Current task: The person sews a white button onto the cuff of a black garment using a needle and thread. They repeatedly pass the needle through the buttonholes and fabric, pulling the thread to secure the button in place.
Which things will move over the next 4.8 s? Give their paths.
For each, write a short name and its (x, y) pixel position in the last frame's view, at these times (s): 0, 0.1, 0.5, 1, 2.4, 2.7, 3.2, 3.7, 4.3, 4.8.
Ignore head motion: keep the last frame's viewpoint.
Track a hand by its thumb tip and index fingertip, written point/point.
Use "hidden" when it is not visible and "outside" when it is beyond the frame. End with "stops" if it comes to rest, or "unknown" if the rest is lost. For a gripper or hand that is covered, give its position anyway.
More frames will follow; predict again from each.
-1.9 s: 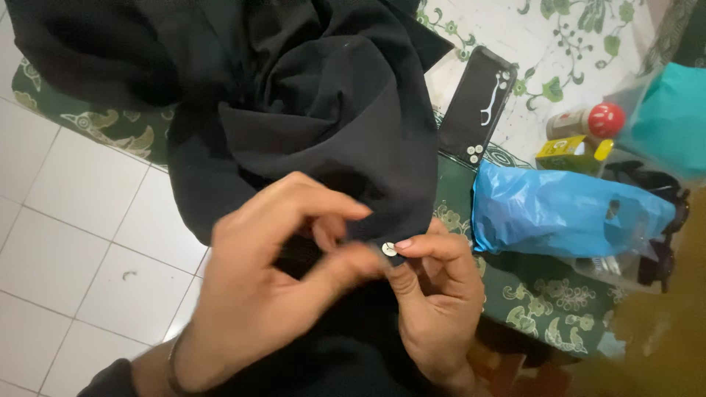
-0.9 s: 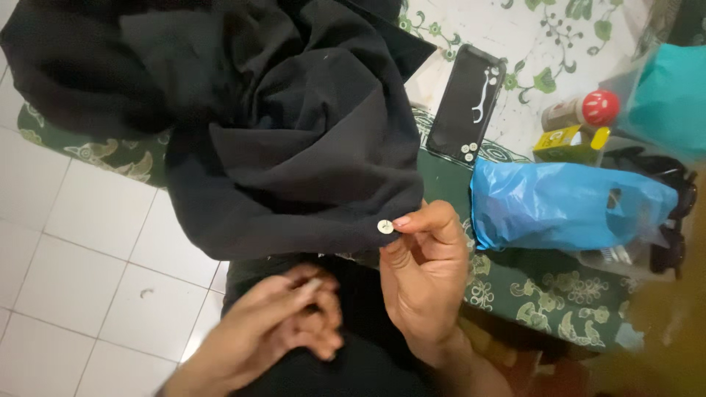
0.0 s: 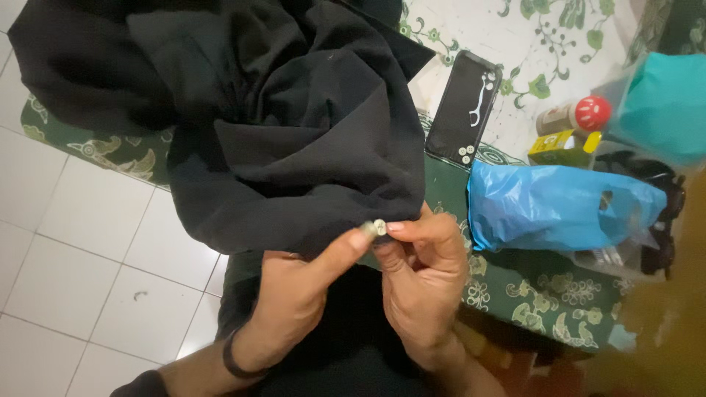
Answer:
white button: (379, 227) (373, 224) (375, 230) (377, 243) (371, 238) (374, 239) (376, 241) (377, 240) (372, 237) (333, 224)
sewing needle with thread: hidden hidden (378, 230) hidden hidden hidden hidden (386, 252) hidden hidden
left hand: (354, 246)/(355, 230) (353, 240)/(354, 225) (359, 243)/(356, 234) (369, 240)/(365, 230) (367, 235)/(368, 238) (369, 236)/(367, 237) (368, 239)/(369, 241) (368, 240)/(363, 245) (365, 236)/(366, 233) (317, 219)/(320, 207)
right hand: (381, 243)/(398, 234) (373, 248)/(381, 234) (369, 248)/(385, 237) (376, 242)/(388, 246) (580, 389)/outside (427, 303)/(420, 309) (373, 264)/(387, 252) (385, 258)/(392, 260) (438, 255)/(438, 216) (545, 279)/(531, 269)

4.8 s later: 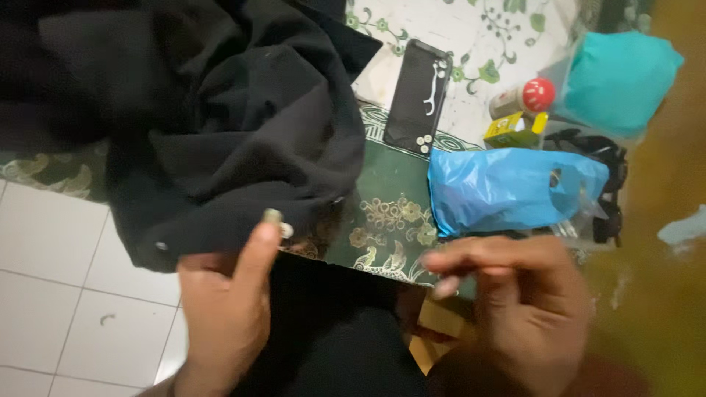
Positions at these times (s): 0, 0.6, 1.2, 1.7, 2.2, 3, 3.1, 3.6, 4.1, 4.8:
black garment: (218, 135) (208, 137) (197, 145) (193, 146) (189, 149) (191, 147) (191, 148) (201, 146) (203, 146) (209, 144)
white button: (286, 230) (320, 239) (321, 258) (321, 261) (319, 262) (313, 255) (314, 255) (325, 252) (309, 245) (321, 255)
sewing needle with thread: hidden hidden (340, 261) (324, 263) (315, 262) (310, 254) hidden hidden hidden hidden
left hand: (267, 227)/(271, 214) (307, 256)/(314, 257) (307, 276)/(313, 272) (308, 278)/(311, 274) (304, 281)/(311, 275) (303, 277)/(312, 269) (305, 279)/(313, 271) (311, 269)/(317, 271) (290, 265)/(293, 261) (307, 271)/(311, 272)
right hand: (494, 268)/(482, 259) (417, 338)/(416, 320) (346, 267)/(363, 261) (342, 269)/(379, 267) (340, 271)/(363, 267) (314, 258)/(313, 255) (315, 268)/(315, 259) (450, 332)/(438, 304) (407, 234)/(385, 236) (351, 234)/(318, 206)

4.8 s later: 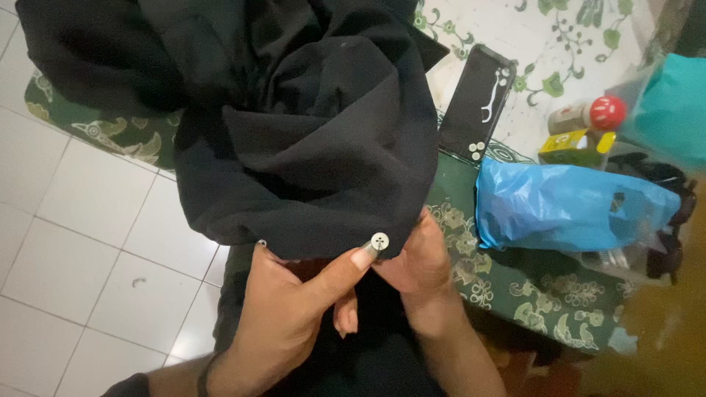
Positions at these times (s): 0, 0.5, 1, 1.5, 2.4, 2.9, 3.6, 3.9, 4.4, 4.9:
black garment: (287, 121) (290, 124) (285, 120) (275, 120) (278, 117) (277, 116) (279, 116) (283, 118) (270, 115) (269, 120)
left hand: (365, 253)/(366, 256) (367, 254)/(362, 252) (365, 259)/(366, 245) (362, 260)/(361, 235) (357, 257)/(357, 243) (358, 264)/(361, 241) (366, 267)/(359, 243) (353, 269)/(346, 235) (350, 267)/(352, 262) (354, 249)/(341, 233)
right hand: (407, 226)/(375, 195) (393, 241)/(372, 204) (405, 200)/(377, 174) (438, 182)/(398, 163) (363, 242)/(363, 250) (362, 242)/(360, 210) (361, 216)/(365, 181) (377, 235)/(396, 197) (428, 216)/(407, 260) (447, 222)/(443, 223)

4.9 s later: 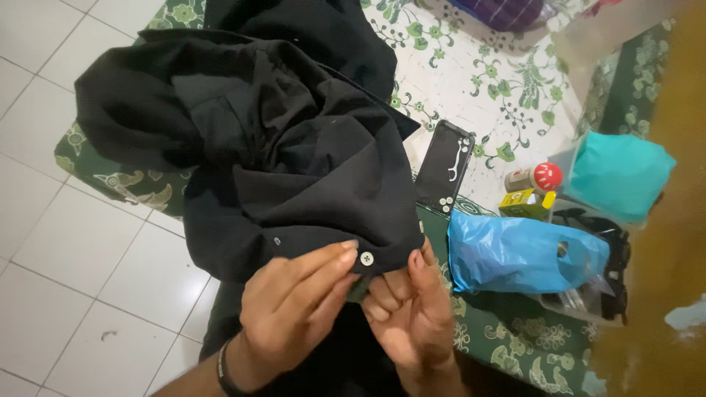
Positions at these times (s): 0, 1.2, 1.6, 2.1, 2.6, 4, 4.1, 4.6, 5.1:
white button: (366, 259) (370, 265) (368, 266) (368, 268) (369, 272) (367, 272) stops
left hand: (350, 273)/(341, 256) (352, 284)/(353, 266) (344, 286)/(354, 268) (339, 284)/(354, 271) (338, 292)/(355, 274) (342, 286)/(354, 278) (342, 284)/(353, 276) (339, 295)/(355, 275) (348, 312)/(359, 285)
right hand: (422, 255)/(418, 255) (366, 291)/(362, 277) (370, 291)/(366, 281) (368, 292)/(365, 282) (367, 290)/(367, 280) (374, 296)/(367, 287) (370, 293)/(365, 285) (369, 295)/(365, 289) (363, 298)/(362, 290)

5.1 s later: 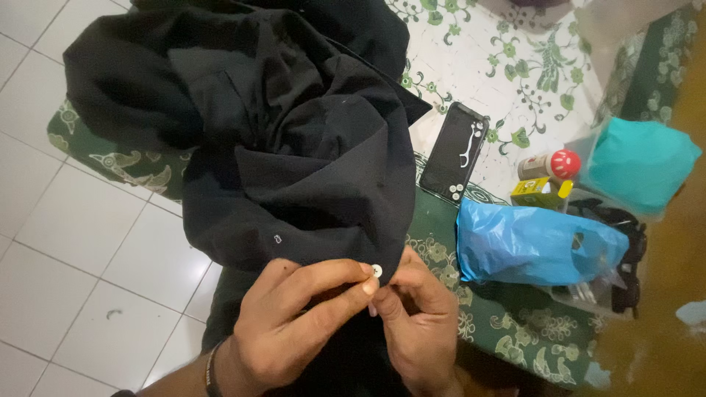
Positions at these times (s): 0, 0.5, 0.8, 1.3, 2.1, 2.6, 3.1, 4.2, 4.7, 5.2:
left hand: (356, 307)/(369, 280) (376, 330)/(334, 327) (353, 333)/(314, 336) (365, 287)/(366, 270) (353, 286)/(352, 256) (351, 288)/(353, 260) (352, 287)/(357, 259) (360, 294)/(361, 278) (352, 289)/(347, 273) (362, 293)/(357, 277)
right hand: (371, 290)/(369, 282) (379, 292)/(376, 284) (379, 285)/(376, 279) (376, 286)/(378, 278) (377, 291)/(375, 278) (377, 293)/(375, 286) (378, 292)/(374, 287) (381, 295)/(374, 293) (384, 298)/(379, 301) (377, 291)/(371, 288)

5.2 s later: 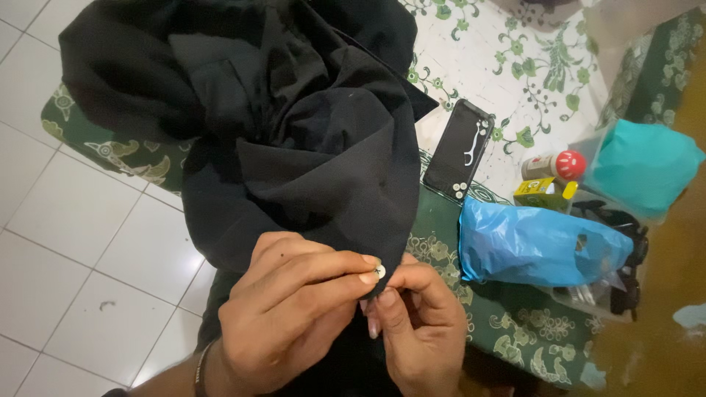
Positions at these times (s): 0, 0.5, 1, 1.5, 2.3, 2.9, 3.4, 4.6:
black garment: (291, 150) (291, 150) (291, 151) (293, 152) (295, 150) (303, 151) stops
sewing needle with thread: hidden hidden hidden (365, 292) (376, 291) (379, 287) (396, 273) hidden
left hand: (369, 293)/(365, 277) (376, 292)/(365, 286) (354, 291)/(353, 268) (350, 293)/(349, 266) (376, 296)/(361, 277) (376, 298)/(372, 275) (373, 300)/(370, 271) (340, 295)/(344, 269)
right hand: (381, 290)/(375, 287) (377, 290)/(379, 286) (378, 299)/(385, 288) (376, 295)/(377, 292) (387, 293)/(384, 298) (385, 290)/(384, 294) (393, 284)/(402, 282) (376, 280)/(382, 264)

